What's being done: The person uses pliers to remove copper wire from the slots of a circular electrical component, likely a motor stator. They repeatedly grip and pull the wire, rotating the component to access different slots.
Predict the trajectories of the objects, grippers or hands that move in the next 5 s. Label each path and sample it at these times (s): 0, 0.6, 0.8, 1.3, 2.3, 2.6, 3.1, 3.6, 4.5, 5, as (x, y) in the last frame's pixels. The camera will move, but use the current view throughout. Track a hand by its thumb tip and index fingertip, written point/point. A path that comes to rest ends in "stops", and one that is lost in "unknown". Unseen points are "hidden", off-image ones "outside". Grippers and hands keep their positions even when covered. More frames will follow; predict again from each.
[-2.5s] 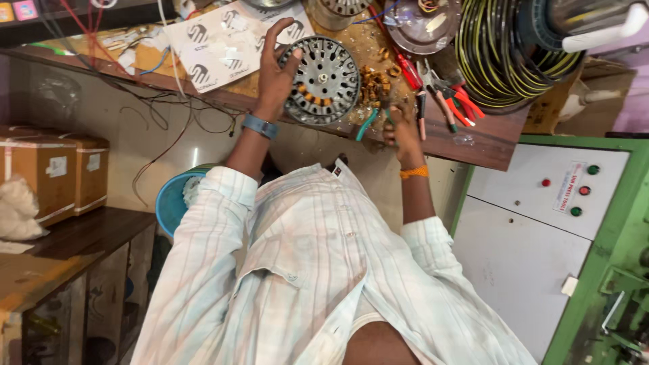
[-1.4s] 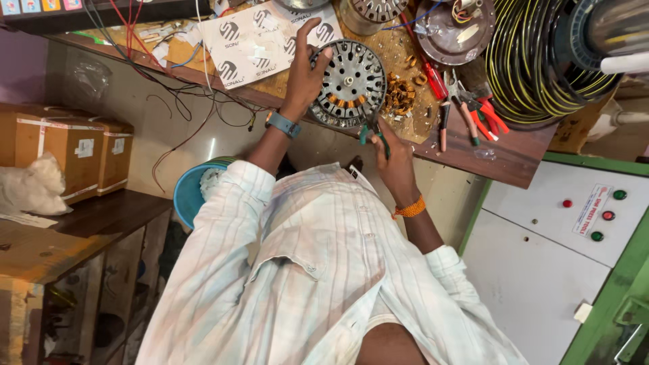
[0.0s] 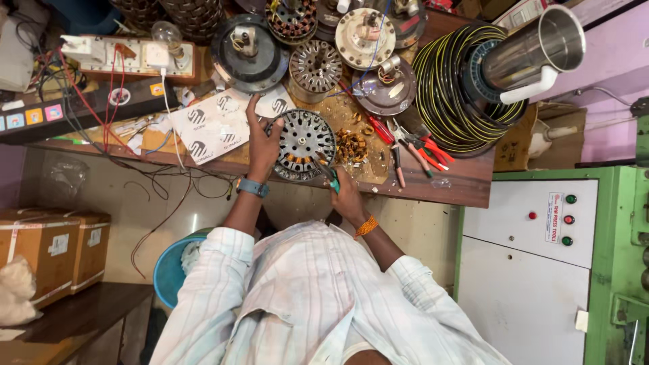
round slotted metal stator: (302, 143) (300, 139) (299, 141) (298, 143) (297, 143) (296, 142) (294, 140) (293, 144) (292, 129) (292, 129)
teal-handled pliers: (331, 175) (352, 170) (347, 166) (361, 168) (329, 183) (329, 181) (325, 178) (327, 180) (341, 193) (370, 175)
small copper wire coil: (322, 162) (352, 147) hidden hidden hidden hidden hidden hidden hidden hidden
small copper wire coil: (307, 160) (307, 160) (307, 160) (307, 160) (307, 160) (307, 160) (307, 160) (308, 158) (333, 184) (370, 161)
left hand: (282, 121)/(257, 97) (279, 119)/(248, 97) (279, 119)/(262, 101) (282, 127)/(262, 98) (275, 123)/(273, 113) (275, 123)/(274, 112) (271, 122)/(272, 111) (272, 125)/(276, 117) (309, 165)/(315, 150) (290, 141)/(299, 140)
right hand: (333, 186)/(336, 171) (352, 166)/(346, 171) (356, 158)/(350, 169) (371, 164)/(366, 173) (336, 183)/(335, 177) (335, 179)/(335, 177) (330, 183)/(331, 172) (322, 191)/(328, 179) (338, 193)/(339, 185) (358, 178)/(363, 173)

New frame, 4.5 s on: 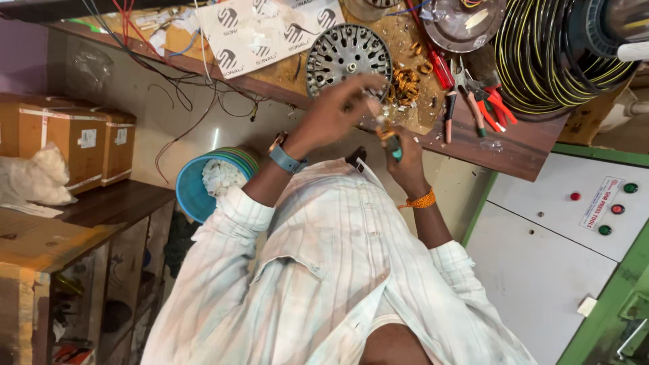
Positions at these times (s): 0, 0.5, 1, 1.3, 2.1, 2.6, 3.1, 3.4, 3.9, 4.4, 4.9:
round slotted metal stator: (350, 67) (350, 67) (350, 67) (354, 69) (347, 57) (346, 59) (342, 60) (343, 59) (342, 61) (342, 56) (355, 62)
teal-handled pliers: (389, 141) (426, 125) (418, 88) (410, 110) (385, 114) (375, 110) (373, 108) (365, 111) (365, 113) (390, 105) (379, 135)
small copper wire coil: (384, 131) (433, 109) (415, 59) hidden hidden hidden hidden hidden hidden hidden hidden
small copper wire coil: (352, 90) (352, 90) (352, 90) (352, 90) (352, 90) (352, 90) (352, 90) (356, 80) (354, 83) (390, 81) hidden
left hand: (363, 105)/(373, 87) (350, 72)/(360, 72) outside (322, 35)/(326, 29) (307, 36)/(309, 29) (317, 43)/(303, 22) (317, 44)/(315, 30) (316, 43)/(313, 31) (316, 44)/(313, 32) (316, 46)/(313, 25) (374, 127)/(379, 122)
right hand: (386, 141)/(389, 132) (411, 126)/(418, 122) (412, 100)/(420, 106) (412, 101)/(425, 86) (386, 120)/(389, 102) (376, 119)/(380, 99) (369, 113)/(379, 94) (366, 127)/(366, 108) (373, 110)/(358, 126) (372, 122)/(372, 120) (387, 141)/(381, 128)

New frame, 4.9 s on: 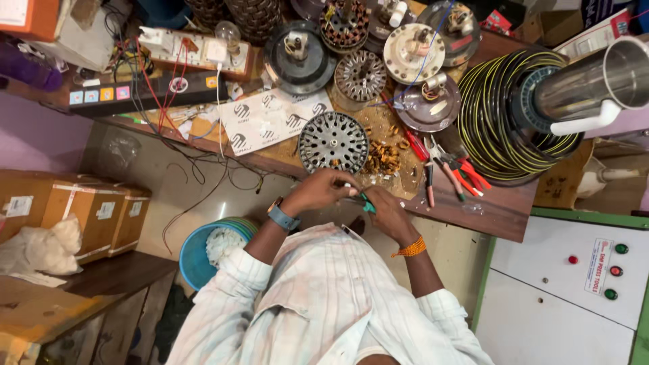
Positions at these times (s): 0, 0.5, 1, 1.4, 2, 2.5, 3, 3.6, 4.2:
teal-handled pliers: (362, 201) (385, 184) (399, 162) (397, 159) (394, 175) (396, 178) (363, 183) (361, 183) (355, 178)
left hand: (355, 193)/(360, 189) (336, 196)/(339, 196) (303, 174)/(302, 166) (289, 138)/(301, 141) (305, 123)/(307, 134) (300, 130)/(303, 131) (292, 137)/(296, 132) (324, 158)/(326, 147) (314, 162)/(330, 152)
right hand: (370, 206)/(363, 194) (380, 193)/(384, 188) (404, 171)/(412, 170) (407, 168)/(413, 166) (400, 169)/(401, 162) (407, 173)/(403, 167) (370, 188)/(373, 173) (363, 189)/(364, 175) (360, 191)/(360, 175)

